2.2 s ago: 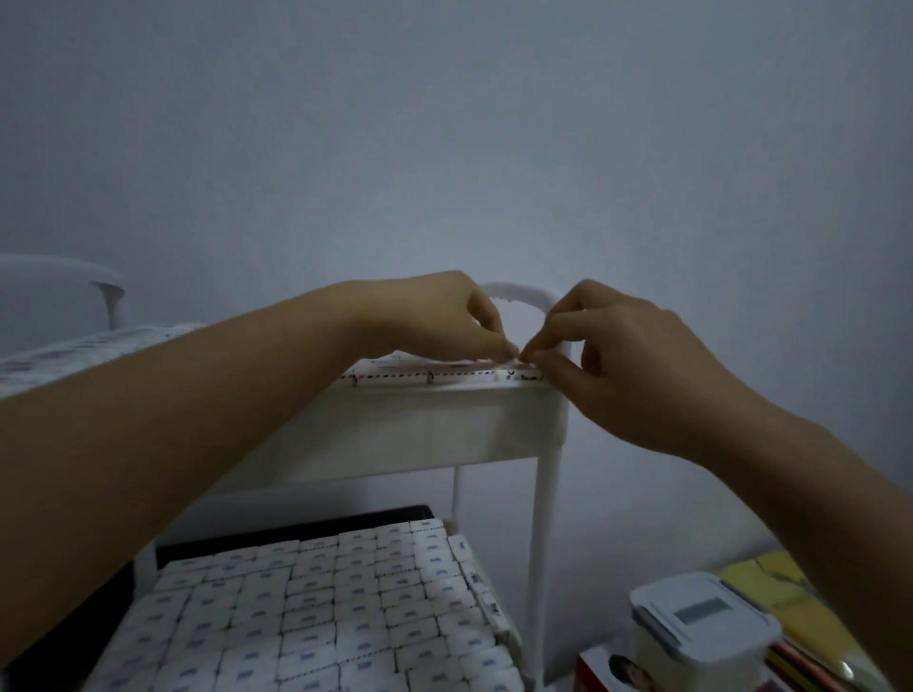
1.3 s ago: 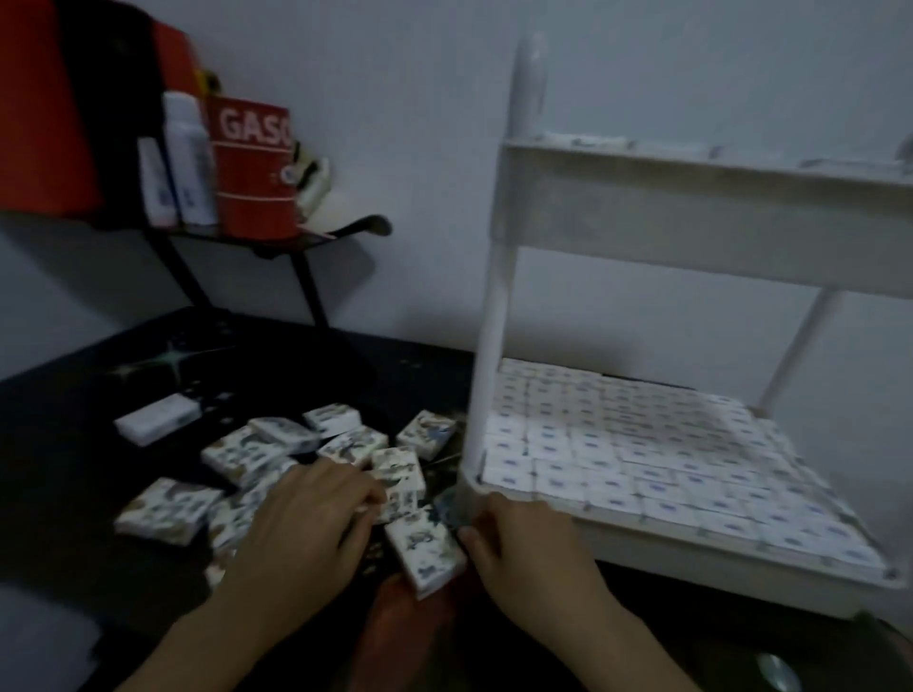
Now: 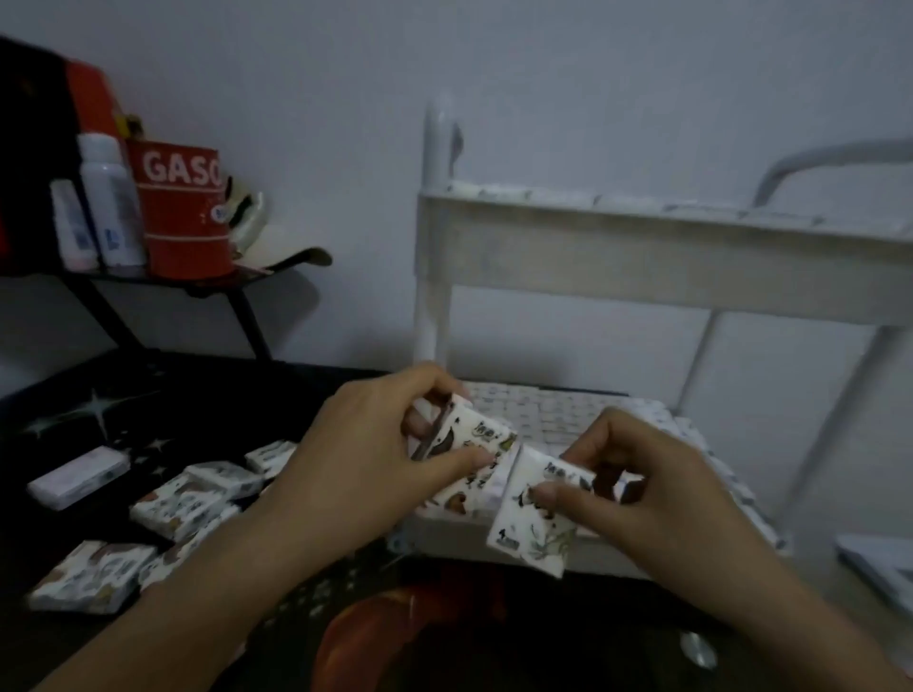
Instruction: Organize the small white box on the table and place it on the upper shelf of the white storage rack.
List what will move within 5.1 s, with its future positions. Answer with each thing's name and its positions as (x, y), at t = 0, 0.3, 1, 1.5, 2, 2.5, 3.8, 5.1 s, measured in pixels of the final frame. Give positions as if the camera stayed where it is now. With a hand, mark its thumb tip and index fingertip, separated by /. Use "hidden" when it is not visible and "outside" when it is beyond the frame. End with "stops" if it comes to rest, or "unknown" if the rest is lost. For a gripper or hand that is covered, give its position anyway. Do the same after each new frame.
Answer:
small white cartoon-printed pack: (465, 457) (763, 198) (797, 148) (792, 211) hidden hidden hidden hidden
small white cartoon-printed pack: (539, 509) (905, 205) (877, 192) hidden hidden hidden hidden hidden
small white cartoon-printed pack: hidden hidden hidden hidden hidden (207, 658) (265, 633) (799, 94)
small white cartoon-printed pack: (344, 513) (344, 513) (344, 513) (344, 513) (344, 513) (344, 513) (376, 574) (841, 162)
left hand: (497, 457)/(476, 412) (830, 171)/(836, 114) (825, 113)/(819, 104) (832, 208)/(836, 193) (776, 135)/(842, 137) (333, 486)/(362, 493) (295, 639)/(294, 566) (796, 76)/(796, 44)
right hand: (536, 493)/(572, 472) outside (866, 176)/(854, 147) (881, 172)/(832, 194) (892, 141)/(855, 142) (376, 519)/(361, 495) (381, 569)/(374, 536) (853, 139)/(855, 110)

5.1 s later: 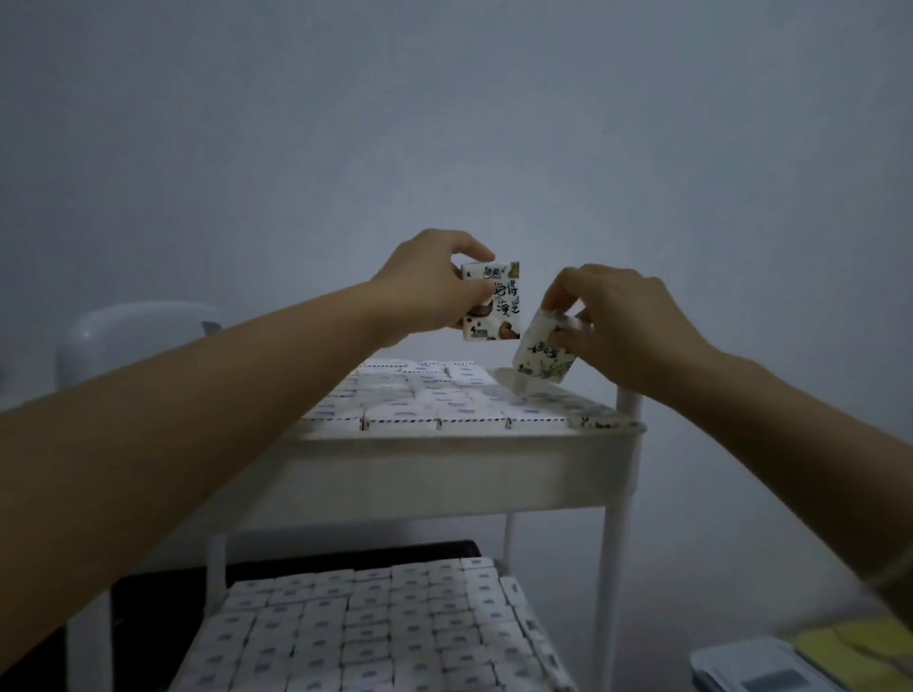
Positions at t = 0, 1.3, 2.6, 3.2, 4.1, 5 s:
small white cartoon-printed pack: outside outside outside outside (370, 507) (501, 348)
small white cartoon-printed pack: hidden hidden outside outside (513, 447) (518, 373)
left hand: (494, 283)/(493, 256) (445, 330)/(465, 358) outside outside (390, 463)/(428, 430) (510, 322)/(517, 317)
right hand: (549, 330)/(546, 307) (495, 368)/(461, 356) outside outside (516, 448)/(530, 418) (510, 377)/(503, 364)

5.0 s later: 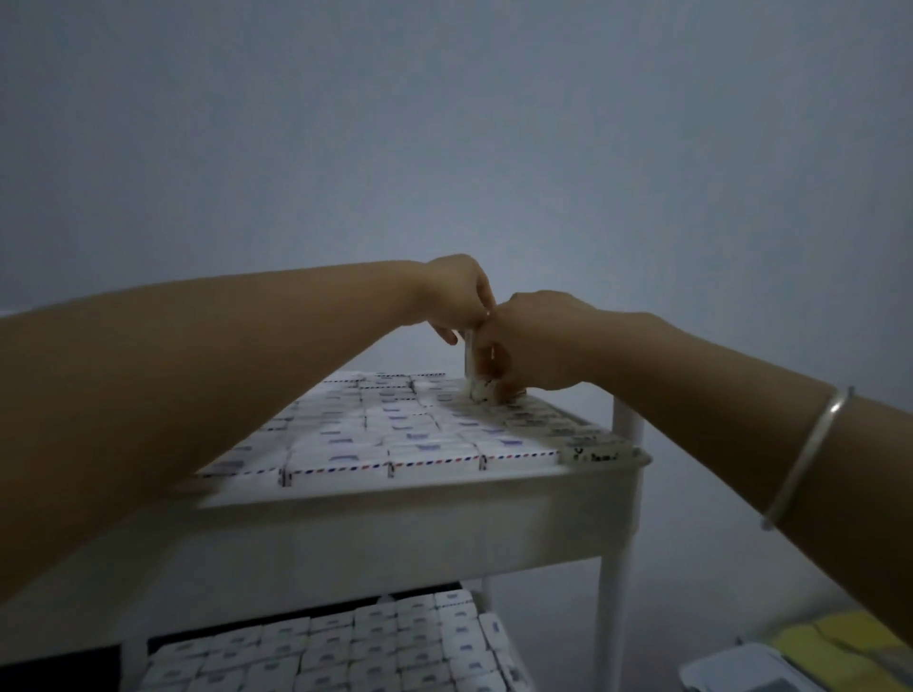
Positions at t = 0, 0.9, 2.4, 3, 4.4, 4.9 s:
small white cartoon-printed pack: hidden hidden hidden hidden (400, 309) (459, 351)
small white cartoon-printed pack: hidden hidden outside outside (486, 345) (472, 378)
left hand: (484, 326)/(492, 320) (418, 338)/(429, 357) unknown
right hand: (486, 391)/(477, 376) (389, 386)/(397, 370) outside outside (496, 320)/(480, 298) (477, 379)/(465, 369)

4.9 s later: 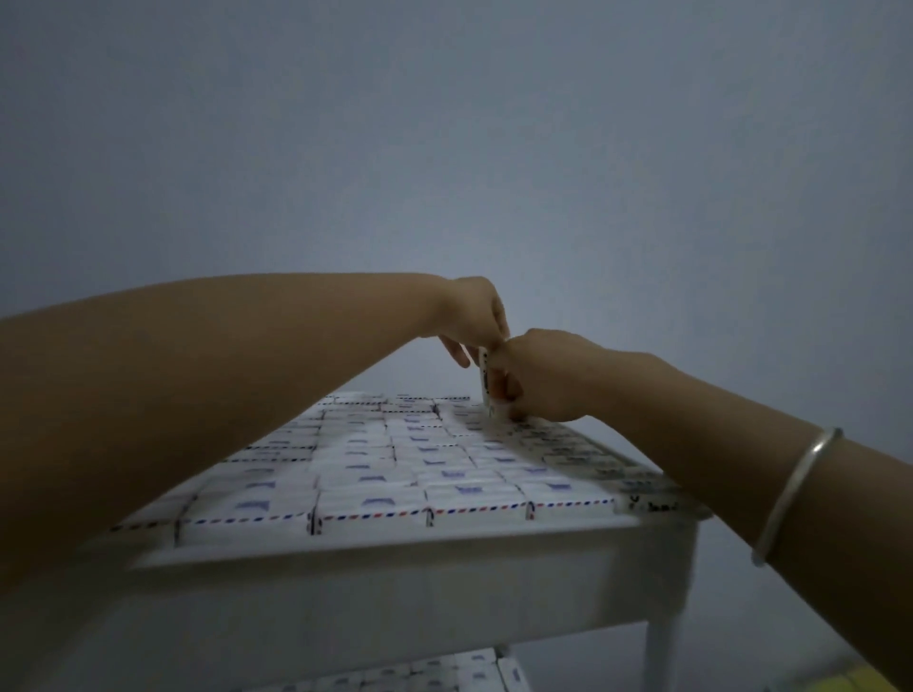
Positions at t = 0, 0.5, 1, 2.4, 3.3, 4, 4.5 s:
small white cartoon-printed pack: hidden hidden hidden hidden hidden (305, 352) (434, 310)
small white cartoon-printed pack: hidden hidden hidden outside outside (476, 411) (511, 356)
left hand: (494, 353)/(500, 349) (499, 406)/(505, 405) (472, 382)/(493, 384) unknown
right hand: (505, 406)/(492, 394) (532, 374)/(509, 380) (538, 362)/(500, 373) outside outside (482, 371)/(428, 347) (513, 334)/(506, 319)

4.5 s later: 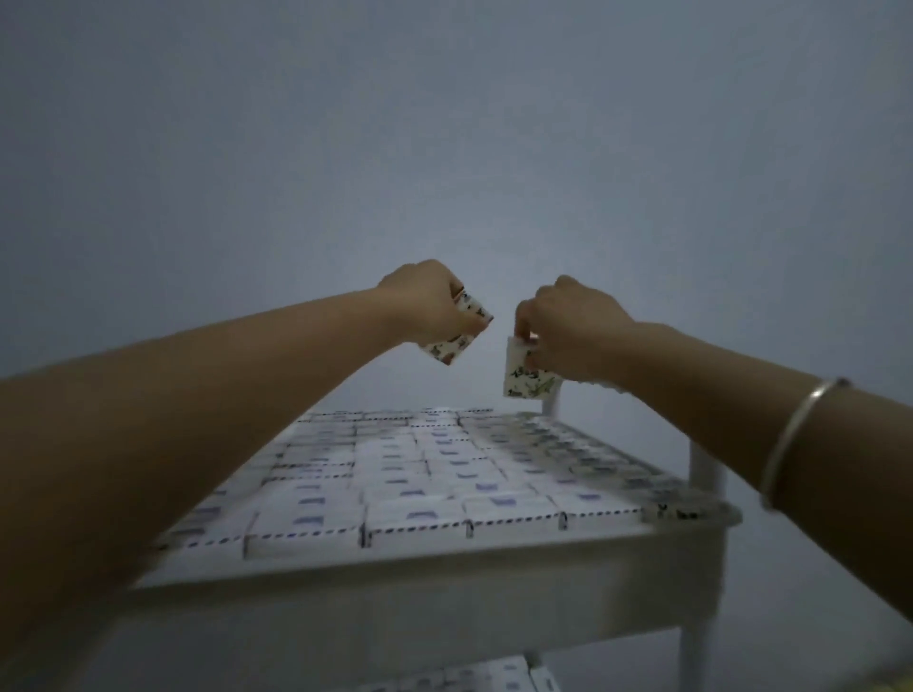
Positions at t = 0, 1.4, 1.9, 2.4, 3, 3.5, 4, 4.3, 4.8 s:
small white cartoon-printed pack: (456, 327) (509, 391) hidden hidden hidden hidden hidden hidden hidden
small white cartoon-printed pack: (531, 368) (530, 401) hidden hidden hidden hidden hidden hidden hidden
small white cartoon-printed pack: hidden hidden hidden hidden hidden hidden hidden (403, 340) (470, 304)
small white cartoon-printed pack: outside outside outside outside outside outside (272, 656) (621, 326) (543, 400)
left hand: (491, 317)/(463, 323) (522, 409)/(520, 393) (442, 355)/(442, 384) unknown
right hand: (532, 346)/(525, 333) (551, 349)/(523, 370) (477, 363)/(473, 416) unknown

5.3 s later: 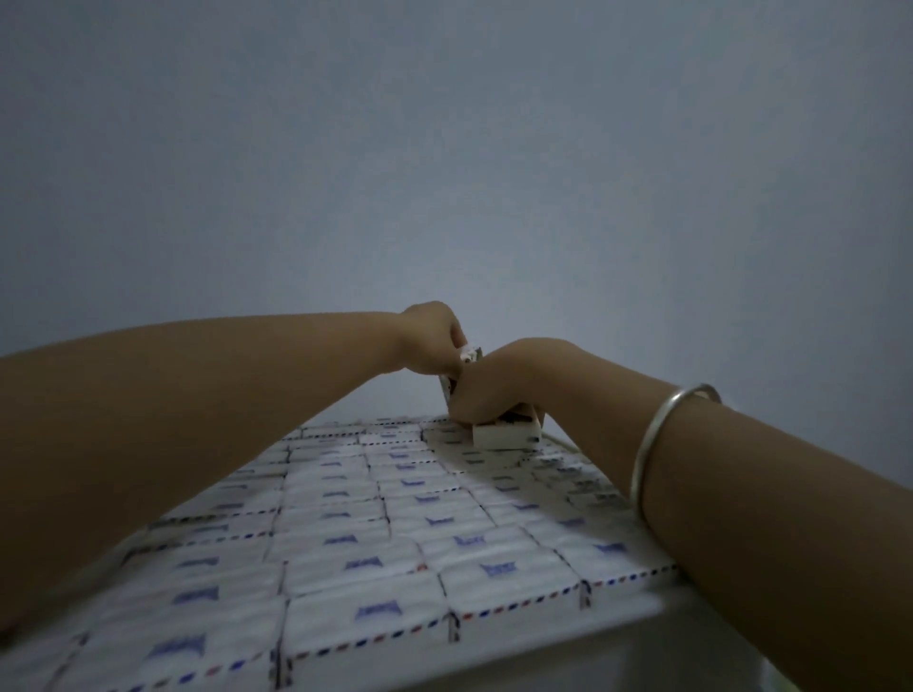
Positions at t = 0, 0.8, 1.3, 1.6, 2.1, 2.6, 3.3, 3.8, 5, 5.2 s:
small white cartoon-printed pack: (462, 368) (459, 404) (485, 411) (481, 411) hidden hidden hidden hidden hidden hidden
small white cartoon-printed pack: (508, 429) (522, 429) (513, 391) (516, 381) (524, 351) (555, 411) hidden hidden hidden hidden
left hand: (464, 368)/(463, 358) (460, 385)/(480, 389) (483, 411)/(479, 402) (480, 397)/(478, 387) (480, 397)/(455, 409) (474, 431)/(541, 428) (446, 435)/(522, 438) (181, 499)/(252, 525) unknown
right hand: (469, 409)/(483, 419) (470, 402)/(493, 414) (478, 345)/(493, 360) (490, 326)/(504, 343) (529, 295)/(553, 291) (546, 358)/(558, 357) (547, 431)/(541, 420) (155, 656)/outside unknown

